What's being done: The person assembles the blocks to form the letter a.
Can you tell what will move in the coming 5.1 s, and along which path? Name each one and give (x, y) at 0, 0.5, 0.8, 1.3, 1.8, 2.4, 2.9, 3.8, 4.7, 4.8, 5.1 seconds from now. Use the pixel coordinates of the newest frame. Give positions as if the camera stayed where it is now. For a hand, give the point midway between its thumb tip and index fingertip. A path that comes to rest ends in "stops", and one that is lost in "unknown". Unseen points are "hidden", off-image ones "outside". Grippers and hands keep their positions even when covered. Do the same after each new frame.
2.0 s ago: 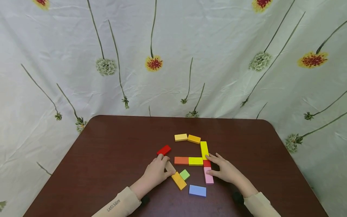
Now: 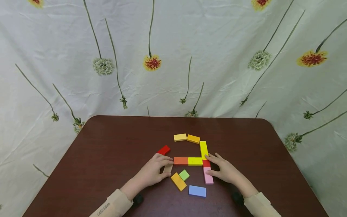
yellow-orange rectangular block: (178, 181) (179, 182) (179, 184) (173, 187) (173, 188) (172, 186) (170, 186) (171, 186) (176, 191) stops
blue rectangular block: (197, 191) (197, 191) (197, 191) (197, 191) (197, 191) (197, 191) (197, 191) (197, 191) (197, 192) (195, 193) (191, 194)
left hand: (166, 169) (173, 181) (173, 182) (166, 186) (168, 188) (167, 186) (166, 187) (171, 186) (186, 193) (185, 194) (180, 196)

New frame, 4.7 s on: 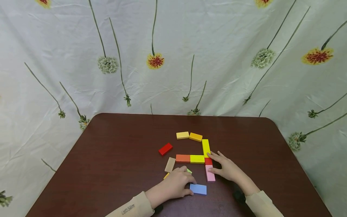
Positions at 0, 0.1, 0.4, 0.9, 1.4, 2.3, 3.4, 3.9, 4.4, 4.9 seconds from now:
yellow-orange rectangular block: (166, 176) (166, 176) (166, 176) (166, 176) (166, 176) (166, 176) (173, 182) stops
blue rectangular block: (198, 189) (197, 190) (192, 191) (189, 192) stops
left hand: (188, 189) (186, 191) (182, 192) (180, 192) (180, 191) (181, 191) (172, 170) (167, 168) (165, 168) (164, 169)

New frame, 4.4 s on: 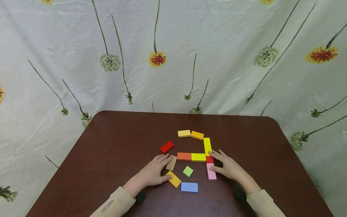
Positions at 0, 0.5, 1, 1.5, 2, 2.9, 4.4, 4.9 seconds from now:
long red block: (167, 146) (167, 146) (167, 146) (167, 146) (167, 146) (166, 147) (198, 152) (213, 183)

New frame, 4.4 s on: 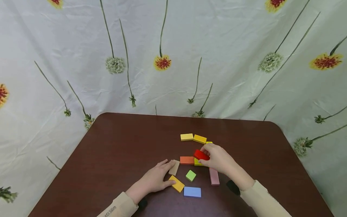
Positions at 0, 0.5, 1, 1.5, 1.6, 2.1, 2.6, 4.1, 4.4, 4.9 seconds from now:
long red block: (202, 156) (217, 188) (215, 195) stops
small green square block: (191, 175) (191, 175) (191, 175) (191, 175) (191, 175) (190, 174) (190, 176) (205, 182) stops
right hand: (193, 158) (208, 190) (206, 197) (200, 181) (195, 176) (181, 174) (181, 178) (197, 179) (197, 180) (204, 183)

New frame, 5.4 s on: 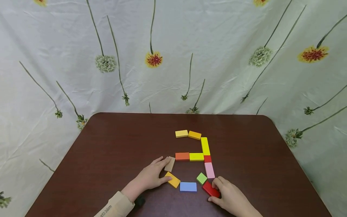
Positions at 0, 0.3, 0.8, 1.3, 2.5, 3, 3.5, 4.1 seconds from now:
long red block: (211, 190) (212, 189) (212, 188) (213, 188) (213, 187) (215, 186) (215, 185) (211, 182)

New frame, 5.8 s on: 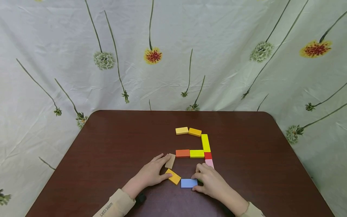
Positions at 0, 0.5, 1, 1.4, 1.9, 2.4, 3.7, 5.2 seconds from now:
right hand: (185, 185) (186, 185) (200, 180) (209, 186) (210, 185) (209, 185) (204, 162) (204, 163)

